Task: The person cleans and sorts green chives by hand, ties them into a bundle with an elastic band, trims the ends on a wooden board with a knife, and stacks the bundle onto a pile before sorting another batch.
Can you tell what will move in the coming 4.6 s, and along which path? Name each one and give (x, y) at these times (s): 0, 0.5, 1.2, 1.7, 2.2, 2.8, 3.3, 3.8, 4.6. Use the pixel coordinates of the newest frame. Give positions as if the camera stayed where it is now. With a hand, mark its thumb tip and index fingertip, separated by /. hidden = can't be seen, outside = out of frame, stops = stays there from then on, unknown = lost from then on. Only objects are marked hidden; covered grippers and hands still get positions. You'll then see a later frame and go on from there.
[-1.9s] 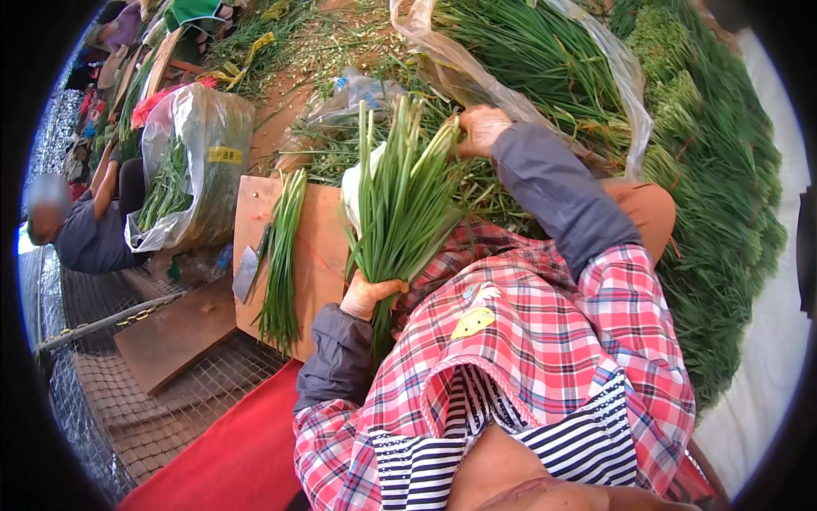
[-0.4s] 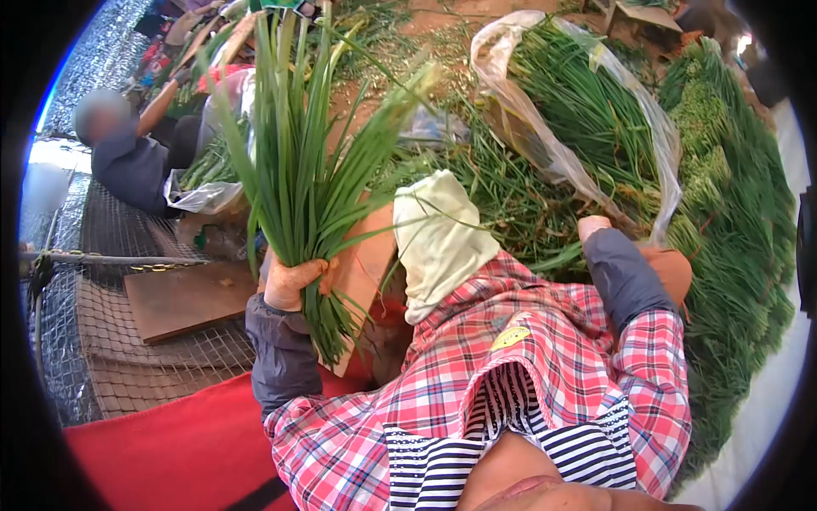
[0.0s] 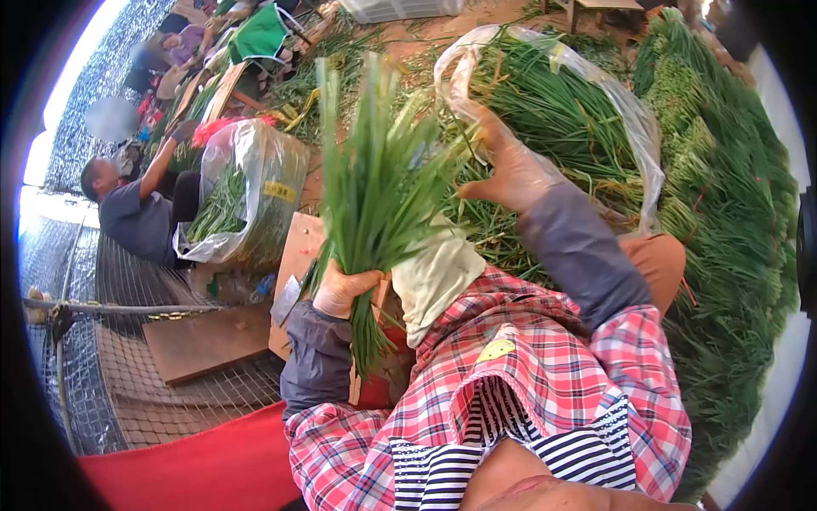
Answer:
bunch of green chives: (365, 211) (400, 238) (423, 240) (419, 237) (404, 233) (405, 231) (413, 236) (368, 208) (464, 245)
left hand: (379, 275)/(378, 245) (387, 305)/(392, 273) (385, 292)/(382, 259) (392, 286)/(385, 248) (400, 285)/(403, 271) (400, 288)/(404, 272) (404, 292)/(410, 276) (374, 264)/(379, 240) (443, 281)/(443, 228)
right hand: (474, 176)/(485, 116) (564, 143)/(558, 140) (560, 158)/(560, 157) (523, 198)/(516, 191) (506, 217)/(505, 211) (506, 205)/(504, 183) (521, 184)/(521, 180) (479, 283)/(466, 273) (480, 210)/(460, 195)

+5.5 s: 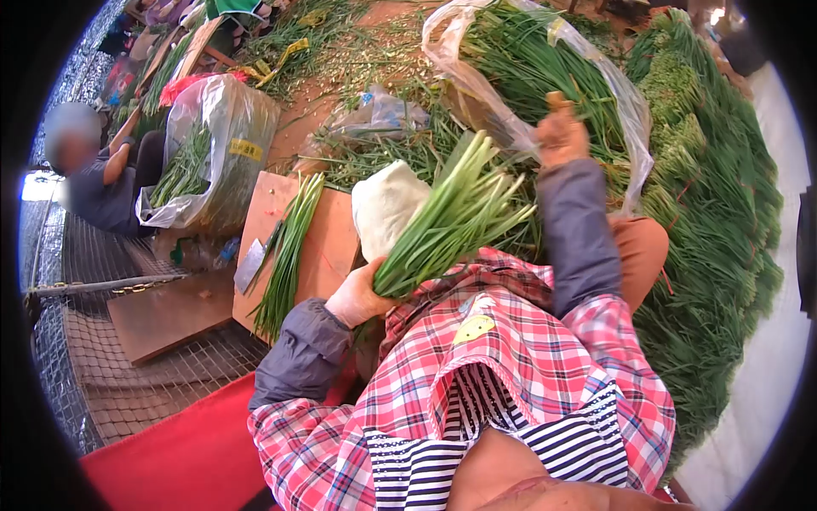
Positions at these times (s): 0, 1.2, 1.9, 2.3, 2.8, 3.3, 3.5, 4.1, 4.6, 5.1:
bunch of green chives: (431, 236) (372, 241) (365, 219) (376, 223) (407, 234) (406, 239) (382, 234) (234, 248) (306, 249) (283, 257)
left hand: (405, 298)/(403, 263) (382, 297)/(382, 268) (394, 280)/(391, 259) (397, 290)/(398, 263) (409, 292)/(411, 257) (399, 306)/(408, 282) (384, 296)/(393, 281) (329, 281)/(331, 243) (316, 275)/(305, 252) (300, 261)/(287, 243)
right hand: (570, 101)/(548, 102) (579, 113)/(584, 115) (416, 185)/(412, 159) (444, 153)/(445, 147) (438, 175)/(436, 163) (462, 145)/(458, 144) (506, 139)/(511, 152) (345, 189)/(330, 178) (348, 222)/(354, 221) (354, 195)/(377, 204)

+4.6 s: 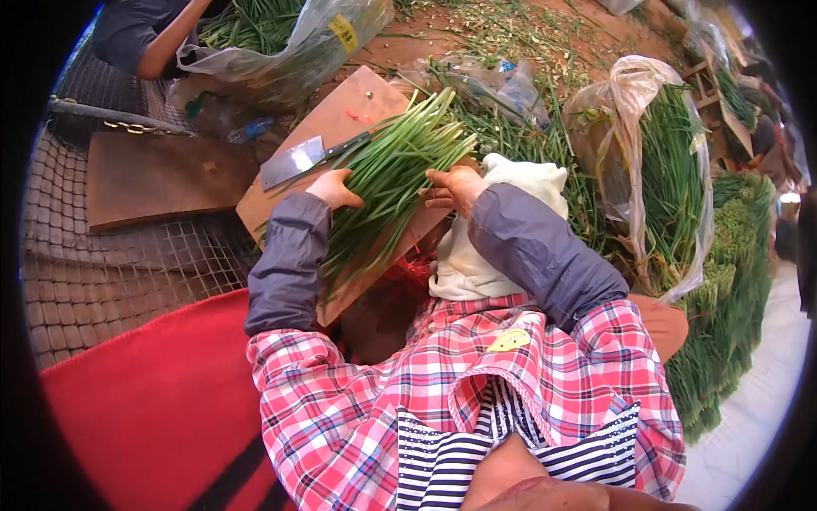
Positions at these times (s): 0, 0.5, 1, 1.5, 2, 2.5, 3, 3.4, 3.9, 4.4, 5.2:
bunch of green chives: (383, 179) (371, 181) (345, 194) (361, 178) (457, 164) stops
bunch of leafy green chives: hidden hidden hidden hidden hidden hidden hidden (596, 220) (625, 228) (679, 129) (579, 179)
left hand: (356, 203)/(351, 172) (366, 188)/(364, 162) (412, 239)/(393, 204) (407, 178)/(400, 132) (350, 163)/(368, 131) (325, 168)/(320, 136) (600, 236)/(585, 238) (575, 248)/(575, 244) (574, 229)/(559, 209) (678, 218)/(685, 154) (558, 240)/(562, 208)
right hand: (425, 169)/(424, 170) (443, 147)/(452, 165) (444, 156)/(443, 164) (444, 139)/(452, 137) (618, 207)/(621, 193) (654, 272)/(666, 252) (623, 275)/(639, 244) (610, 286)/(623, 261) (644, 274)/(636, 257) (669, 223)/(666, 188) (551, 200)/(559, 180)

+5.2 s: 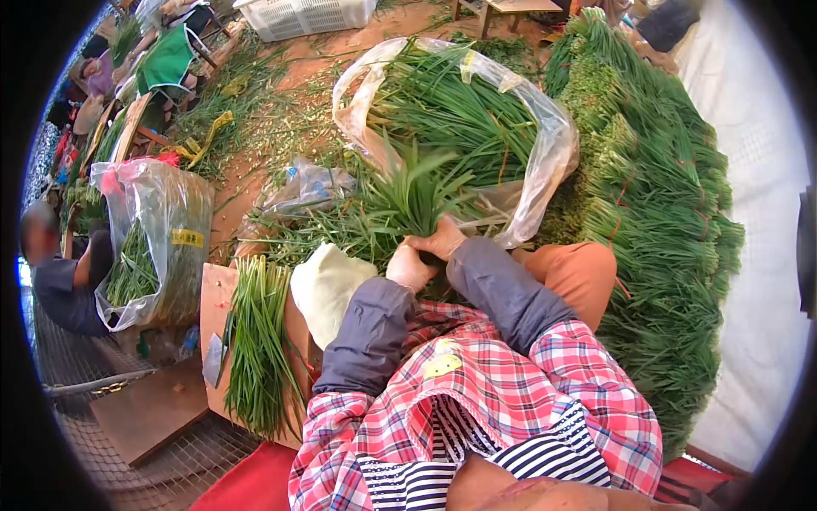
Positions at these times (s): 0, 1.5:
bunch of leafy green chives: (419, 204) (369, 265)
left hand: (439, 262)/(427, 235) (402, 342)/(391, 310)
right hand: (407, 241)/(407, 218) (382, 266)/(362, 251)

